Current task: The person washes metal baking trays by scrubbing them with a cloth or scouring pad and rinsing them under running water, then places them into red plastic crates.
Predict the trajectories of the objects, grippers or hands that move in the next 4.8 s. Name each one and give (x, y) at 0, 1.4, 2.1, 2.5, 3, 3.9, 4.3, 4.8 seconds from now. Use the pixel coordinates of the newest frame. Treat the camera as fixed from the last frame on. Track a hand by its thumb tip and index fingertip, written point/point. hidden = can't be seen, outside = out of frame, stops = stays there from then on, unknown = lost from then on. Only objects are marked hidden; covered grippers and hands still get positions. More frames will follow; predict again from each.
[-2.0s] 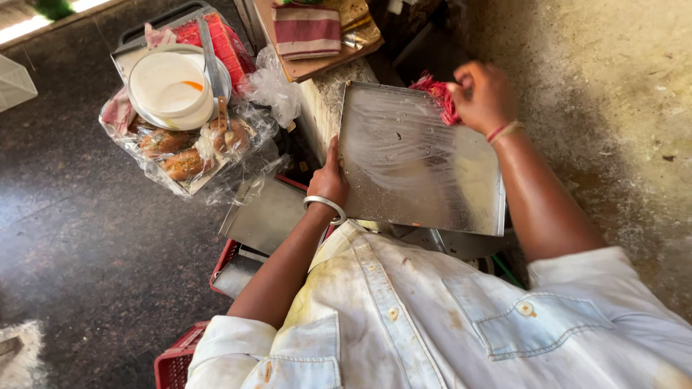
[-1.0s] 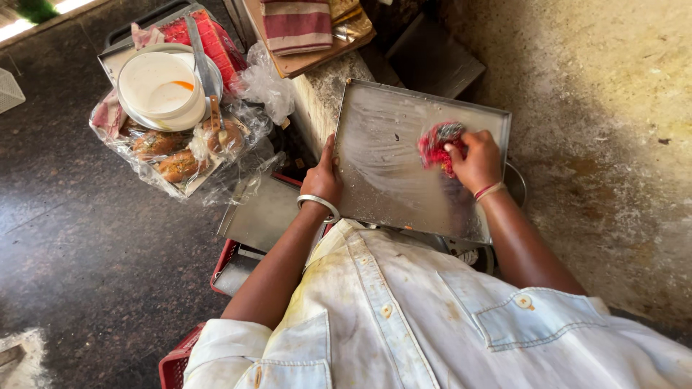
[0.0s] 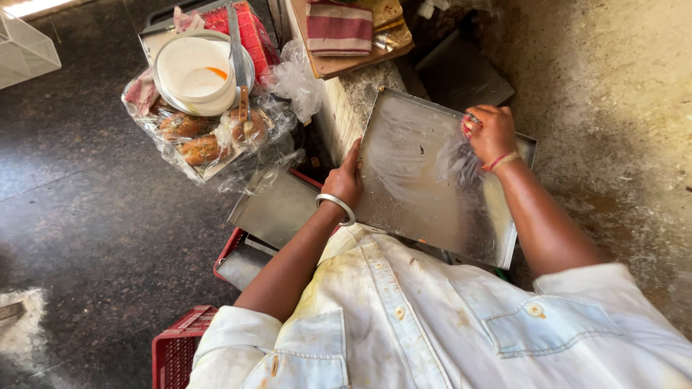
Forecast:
large metal baking tray: (441, 178) (445, 167) (446, 155) (451, 128) (461, 121) (456, 159) (448, 152) (446, 146)
red mesh and steel scouring pad: (469, 126) (384, 109) (387, 108) (414, 152) (417, 157) (380, 194) (455, 192) (413, 191)
left hand: (358, 167)/(356, 138) (357, 159)/(361, 123) (365, 155)/(357, 118) (356, 147)/(353, 133) (354, 132)/(358, 112) (374, 142)/(368, 117) (368, 141)/(361, 120) (370, 140)/(359, 111)
right hand: (471, 126)/(467, 109) (396, 103)/(390, 89) (386, 114)/(386, 100) (373, 150)/(359, 141) (374, 176)/(366, 169) (351, 202)/(356, 191) (436, 220)/(419, 221) (399, 203)/(394, 192)

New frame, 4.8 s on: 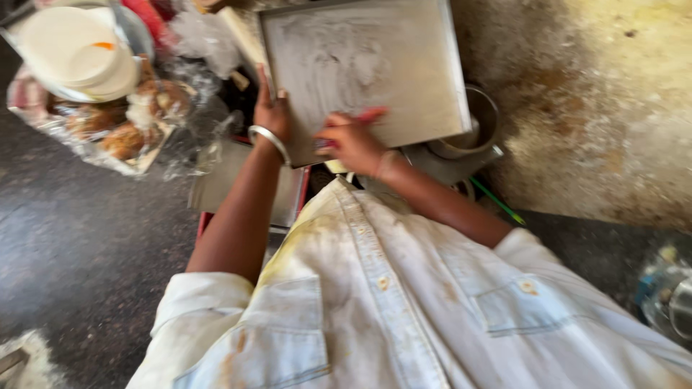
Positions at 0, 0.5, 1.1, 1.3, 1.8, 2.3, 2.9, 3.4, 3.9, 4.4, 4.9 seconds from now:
large metal baking tray: (365, 73) (352, 71) (351, 64) (343, 61) (341, 65) (345, 64) (312, 52) (299, 50) (311, 61) (359, 2) (348, 24)
red mesh and steel scouring pad: (344, 132) (433, 82) (409, 29) outside outside (320, 41) (281, 50) (386, 47) (327, 102) outside outside
left hand: (286, 95)/(262, 67) (274, 97)/(252, 63) (267, 81)/(244, 48) (264, 81)/(241, 51) (262, 87)/(240, 59) (258, 85)/(240, 61) (229, 92)/(203, 73) (230, 88)/(186, 59) (248, 69)/(191, 34) (329, 18)/(310, 9) (286, 54)/(278, 39)
right hand: (335, 149)/(326, 140) (434, 90)/(424, 81) (404, 26)/(411, 22) (349, 0)/outside (355, 11)/(346, 6) (317, 56)/(306, 50) (280, 53)/(267, 52) (384, 46)/(381, 32) (328, 107)/(319, 90) outside outside

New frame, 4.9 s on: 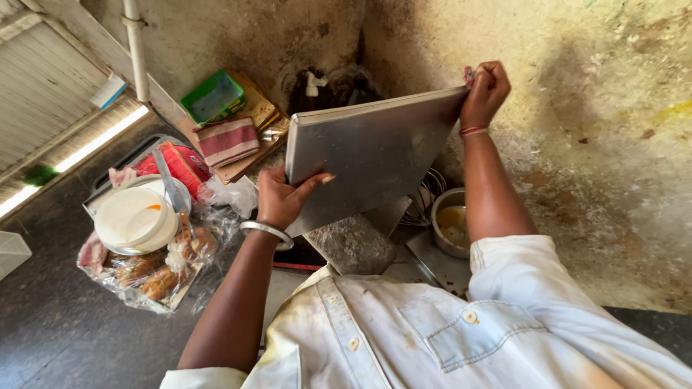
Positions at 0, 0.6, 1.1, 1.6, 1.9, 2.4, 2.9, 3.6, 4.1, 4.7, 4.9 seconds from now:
large metal baking tray: (373, 157) (386, 90) (386, 132) (362, 143) (352, 134) (342, 109) (345, 145) (296, 171) (338, 137) (348, 149) (316, 166)
red mesh and steel scouring pad: (470, 78) (505, 19) (424, 20) (346, 63) (435, 39) (357, 77) (250, 127) (297, 162) (317, 177) (334, 177) (373, 149)
left hand: (323, 179)/(319, 168) (283, 157)/(262, 158) (362, 124)/(347, 105) (345, 135)/(328, 121) (306, 143)/(294, 131) (249, 175)/(254, 160) (274, 170)/(265, 160) (249, 184)/(232, 180) (274, 137)/(271, 135) (284, 145)/(277, 142) (267, 140)/(259, 137)
right hand: (485, 66)/(476, 77) (524, 1)/(507, 32) outside (356, 47)/(358, 59) (444, 30)/(423, 46) (458, 5)/(430, 45) (263, 124)/(252, 109) (366, 109)/(362, 117) (327, 182)/(326, 155) (335, 189)/(331, 172) (382, 141)/(381, 129)

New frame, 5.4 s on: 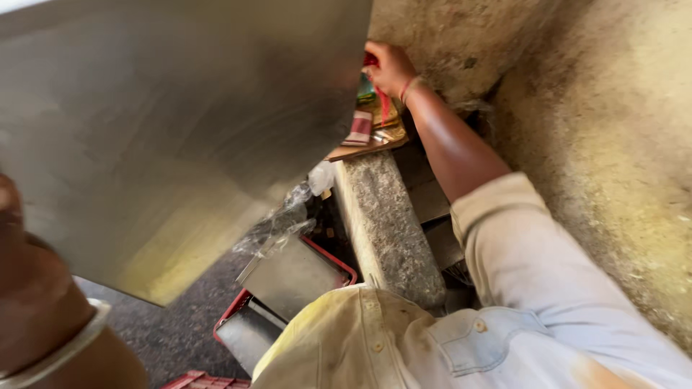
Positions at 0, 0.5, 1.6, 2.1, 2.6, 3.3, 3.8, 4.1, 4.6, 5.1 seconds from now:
large metal baking tray: (173, 124) (486, 180) (444, 225) (432, 223) (462, 214) (478, 224) (472, 220) (454, 219) (428, 234) (461, 228)
red mesh and steel scouring pad: (370, 65) (337, 143) stops
left hand: (84, 167)/(51, 155) (488, 314)/(496, 294) (452, 162)/(459, 155) (451, 161)/(458, 159) (452, 160)/(454, 163) (452, 163)/(446, 163) (453, 167)/(438, 162) (457, 168)/(440, 162) (453, 163)/(450, 163) (455, 164)/(448, 162)
right hand: (366, 66)/(368, 43) (430, 294)/(424, 257) (498, 265)/(475, 265) (483, 265)/(468, 268) (515, 257)/(500, 262) (521, 272)/(499, 282) (524, 278)/(507, 270) (505, 271)/(487, 259) (477, 278)/(458, 279) (508, 275)/(485, 275)

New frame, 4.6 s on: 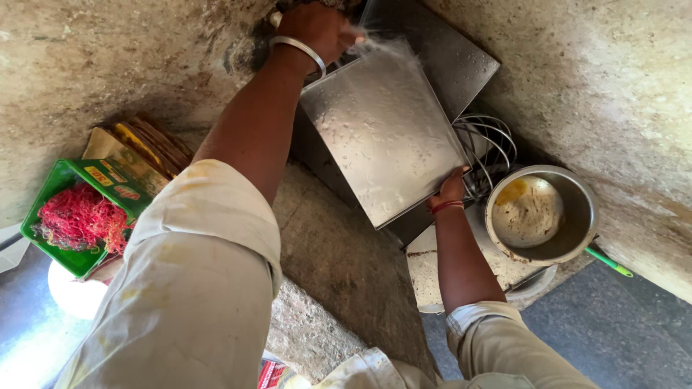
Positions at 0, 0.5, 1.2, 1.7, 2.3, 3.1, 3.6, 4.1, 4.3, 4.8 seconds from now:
large metal baking tray: (384, 132) (421, 107) (398, 110) (390, 126) (382, 100) (362, 113) (397, 127) (375, 123) (380, 125) (411, 173)
left hand: (349, 34)/(345, 32) (351, 35)/(342, 34) (358, 41)/(340, 33) (349, 37)/(338, 32) (336, 46)/(335, 37) (335, 55)/(327, 54) (357, 72)/(359, 33) (346, 81)/(347, 57) (371, 45)/(341, 52) (362, 40)/(351, 41)
right hand: (467, 163)/(446, 166) (506, 150)/(476, 155) (490, 145)/(467, 150) (482, 146)/(460, 147) (464, 140)/(439, 137) (365, 45)/(370, 60) (427, 76)/(428, 79) (410, 47)/(436, 66) (415, 67)/(452, 66) (475, 191)/(474, 178)

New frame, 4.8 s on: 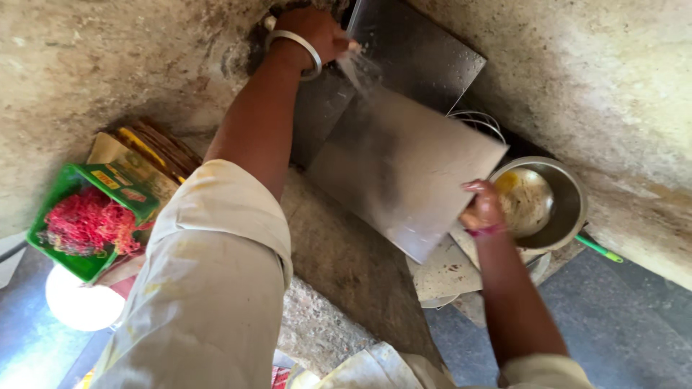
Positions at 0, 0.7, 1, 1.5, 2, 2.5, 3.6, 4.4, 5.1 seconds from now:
large metal baking tray: (405, 171) (372, 110) (372, 113) (408, 86) (370, 128) (378, 99) (503, 312) outside hidden
left hand: (351, 43)/(340, 44) (350, 33)/(335, 42) (347, 29)/(338, 29) (347, 33)/(332, 42) (344, 40)/(323, 42) (334, 41)/(325, 30) outside/(325, 355) outside outside
right hand: (468, 185)/(467, 172) (453, 136)/(425, 130) (455, 136)/(427, 130) (489, 109)/(467, 102) (452, 144)/(435, 139) (461, 132)/(434, 123) (589, 324)/(597, 323) outside outside

